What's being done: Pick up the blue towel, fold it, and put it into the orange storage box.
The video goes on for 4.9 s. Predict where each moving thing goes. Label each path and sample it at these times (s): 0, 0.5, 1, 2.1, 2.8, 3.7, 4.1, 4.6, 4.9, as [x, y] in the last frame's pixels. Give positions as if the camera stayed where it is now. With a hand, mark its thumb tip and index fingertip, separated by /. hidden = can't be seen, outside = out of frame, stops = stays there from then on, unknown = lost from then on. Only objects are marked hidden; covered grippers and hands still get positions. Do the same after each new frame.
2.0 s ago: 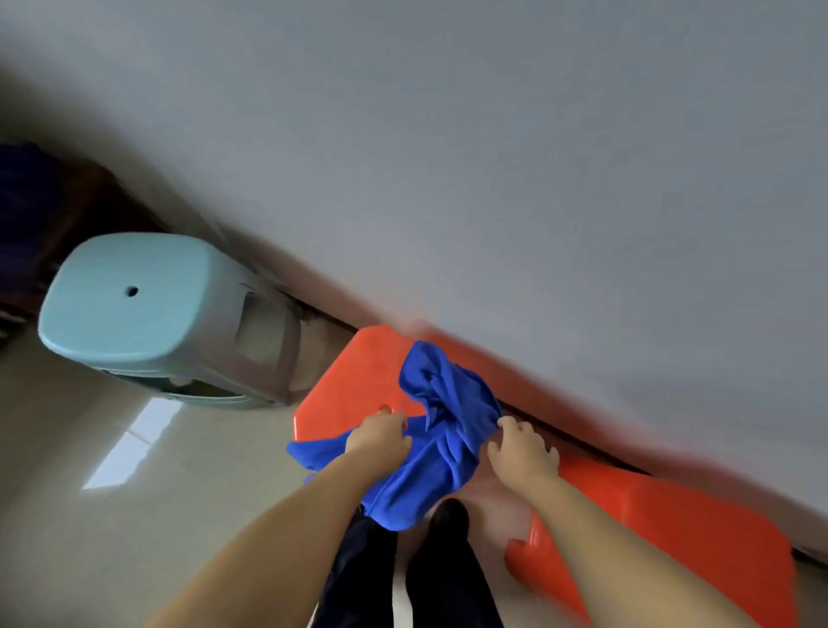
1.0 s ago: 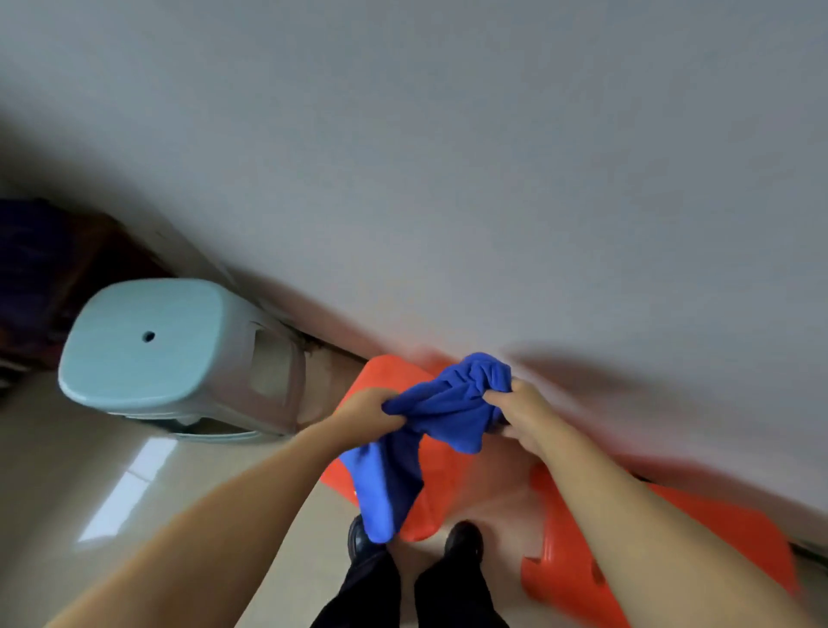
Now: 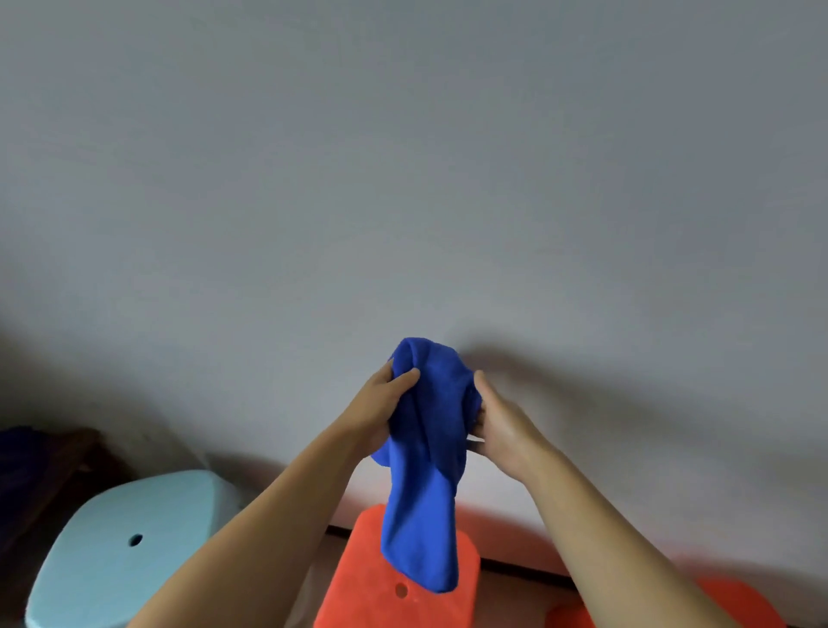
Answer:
blue towel: [427, 440] [434, 409] [425, 425] [439, 422] [452, 461] [409, 401] [379, 380] [409, 390] [411, 433]
left hand: [416, 372]/[431, 363] [406, 346]/[426, 349] [410, 352]/[435, 356] [376, 324]/[382, 317] [394, 479]/[388, 489] [282, 333]/[299, 338] [263, 283]/[268, 271] [256, 351]/[251, 353] [278, 404]/[283, 402]
right hand: [470, 374]/[442, 393] [480, 380]/[470, 374] [441, 351]/[435, 342] [490, 378]/[487, 370] [487, 295]/[494, 308] [524, 321]/[527, 320] [524, 351]/[517, 345] [503, 285]/[501, 266] [519, 300]/[498, 272]

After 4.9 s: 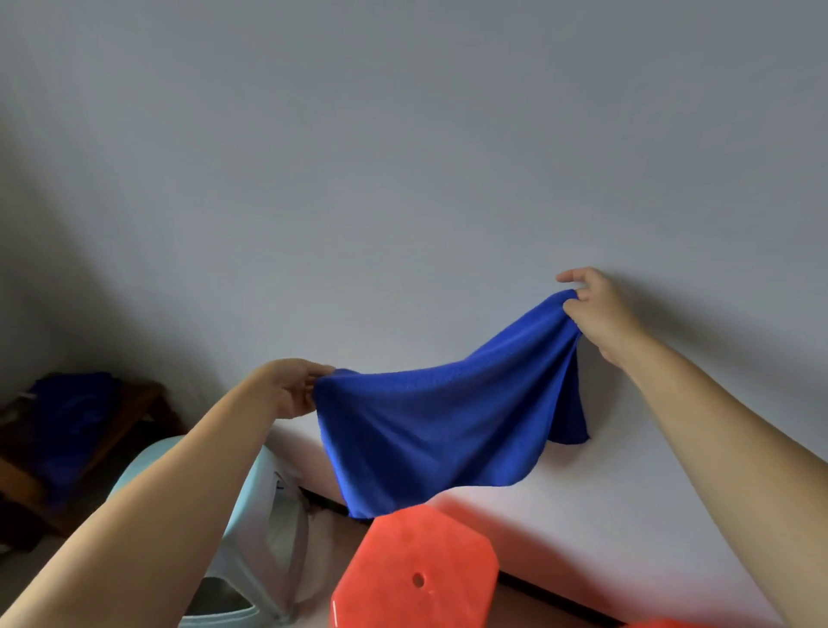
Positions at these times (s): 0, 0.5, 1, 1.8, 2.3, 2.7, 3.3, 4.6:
blue towel: [453, 421] [423, 399] [406, 401] [435, 422] [426, 431] [424, 497] [421, 602] [424, 568]
left hand: [333, 377]/[338, 375] [303, 299]/[308, 289] [291, 308]/[294, 303] [302, 371]/[306, 365] [316, 391]/[323, 381] [312, 500]/[322, 495] [324, 580]/[335, 569] [345, 579]/[345, 583]
right hand: [574, 308]/[556, 278] [582, 364]/[568, 351] [567, 389]/[541, 376] [577, 376]/[575, 378] [549, 391]/[549, 392] [549, 495]/[547, 495] [519, 577]/[514, 577] [468, 533]/[475, 531]

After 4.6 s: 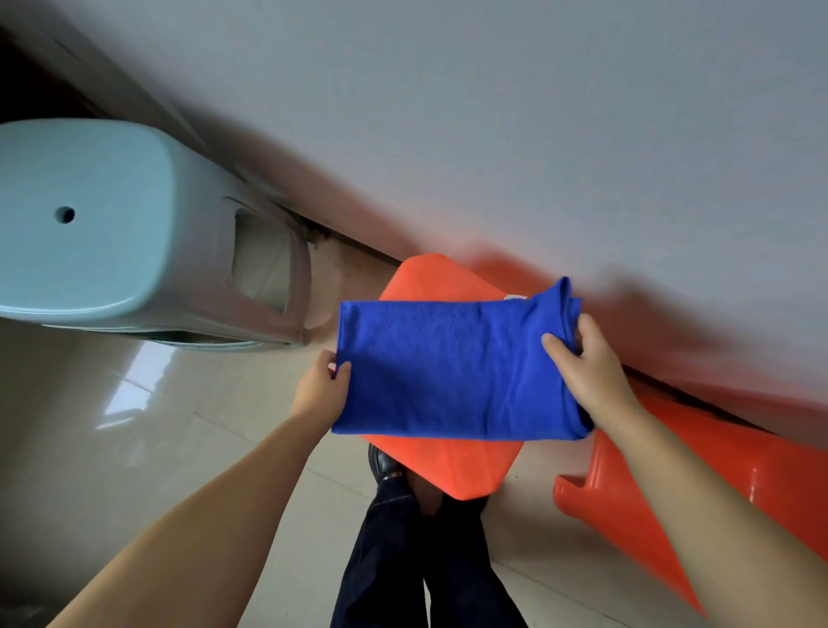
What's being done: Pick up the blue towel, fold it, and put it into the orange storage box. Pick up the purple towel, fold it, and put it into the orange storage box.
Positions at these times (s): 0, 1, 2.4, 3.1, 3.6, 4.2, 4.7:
blue towel: [459, 369] [413, 373] hidden outside outside outside hidden
left hand: [344, 363]/[344, 365] [365, 359]/[366, 365] unknown
right hand: [542, 337]/[552, 334] [445, 364]/[445, 367] unknown

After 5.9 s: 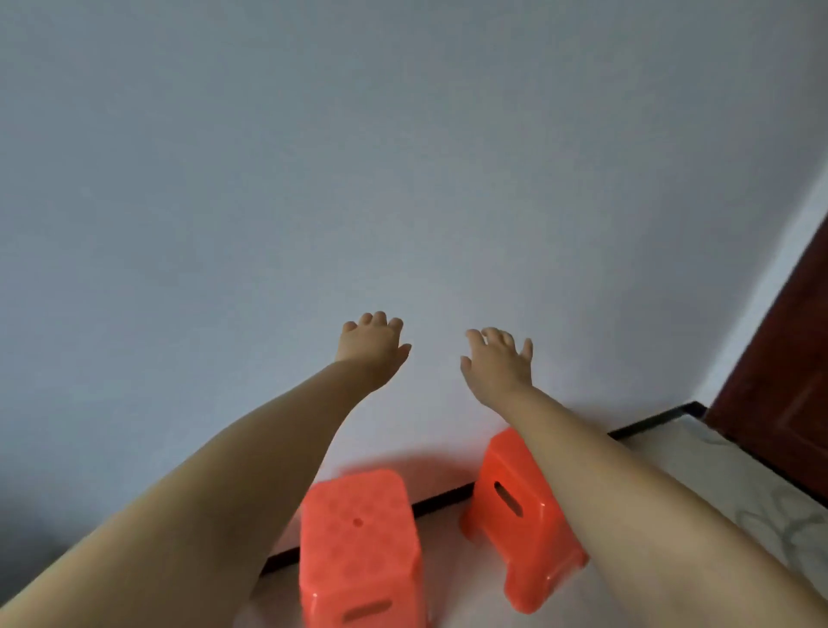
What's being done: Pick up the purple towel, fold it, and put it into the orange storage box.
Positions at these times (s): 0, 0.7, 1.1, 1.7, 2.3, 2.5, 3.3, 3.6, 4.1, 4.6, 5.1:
left hand: [406, 342]/[393, 326] outside unknown
right hand: [466, 356]/[470, 336] outside outside outside outside outside outside outside outside outside outside

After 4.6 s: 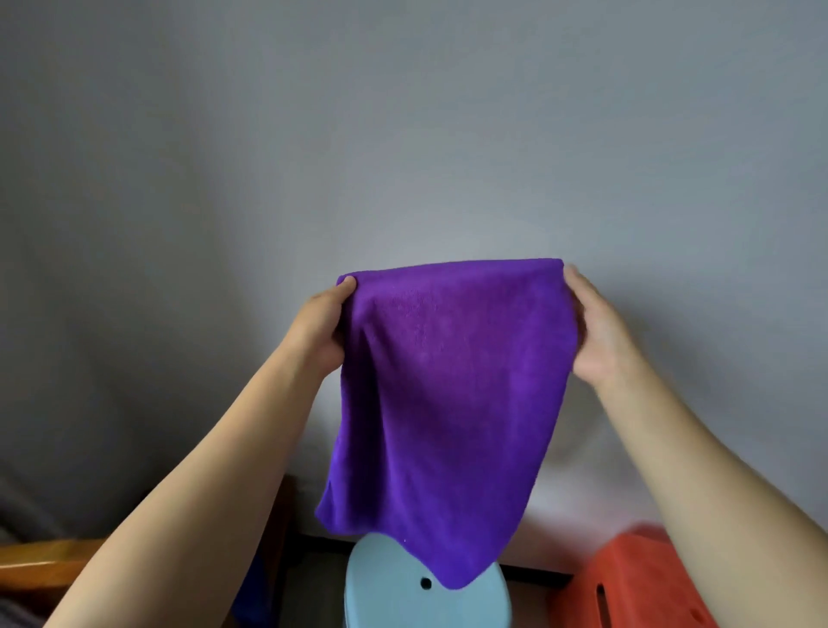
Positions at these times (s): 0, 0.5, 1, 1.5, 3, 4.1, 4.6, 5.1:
purple towel: [450, 408] [411, 412] [432, 418] [441, 439] [440, 441] [434, 458] [437, 478] [430, 612]
left hand: [357, 281]/[370, 288] [285, 289]/[299, 291] [344, 361]/[355, 346] [314, 359]/[316, 357] [308, 378]/[307, 360] [330, 398]/[338, 402] [338, 468]/[342, 471] [329, 607]/[338, 603]
right hand: [551, 268]/[527, 279] [511, 327]/[488, 321] [503, 364]/[487, 335] [539, 354]/[543, 360] [571, 357]/[571, 349] [545, 394]/[546, 395] [539, 465]/[543, 467] outside

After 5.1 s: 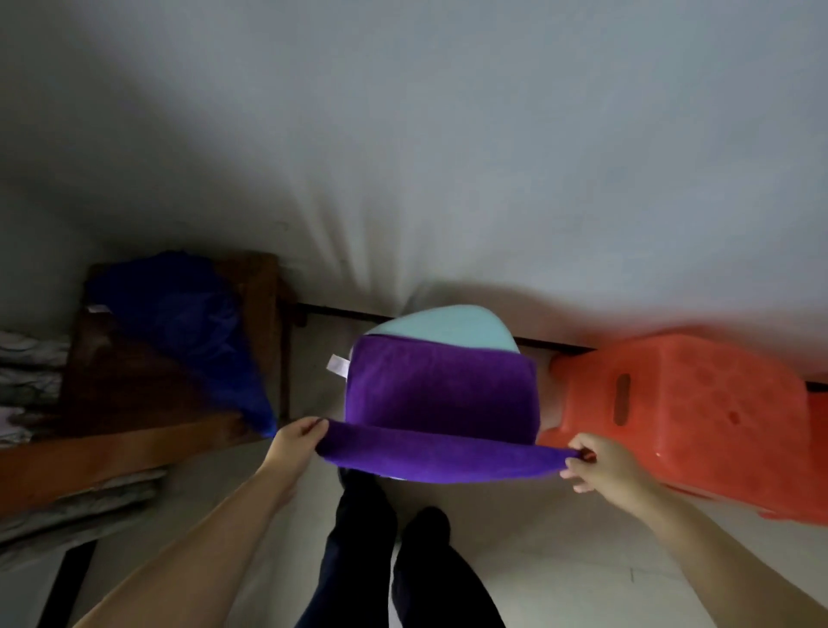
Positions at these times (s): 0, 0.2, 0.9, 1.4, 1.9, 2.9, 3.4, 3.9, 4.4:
purple towel: [442, 412] [443, 404] [447, 393] [445, 386] [397, 375] [451, 364] [803, 611] hidden hidden
left hand: [326, 427]/[335, 427] [340, 366]/[351, 368] [360, 384]/[349, 395] [351, 377]/[348, 395] [328, 350]/[356, 366] [428, 338]/[435, 342] [798, 590]/[764, 530] unknown
right hand: [573, 464]/[569, 463] [559, 400]/[556, 394] [534, 398]/[530, 423] [534, 387]/[539, 397] [354, 368]/[364, 367] [488, 368]/[487, 357] outside unknown

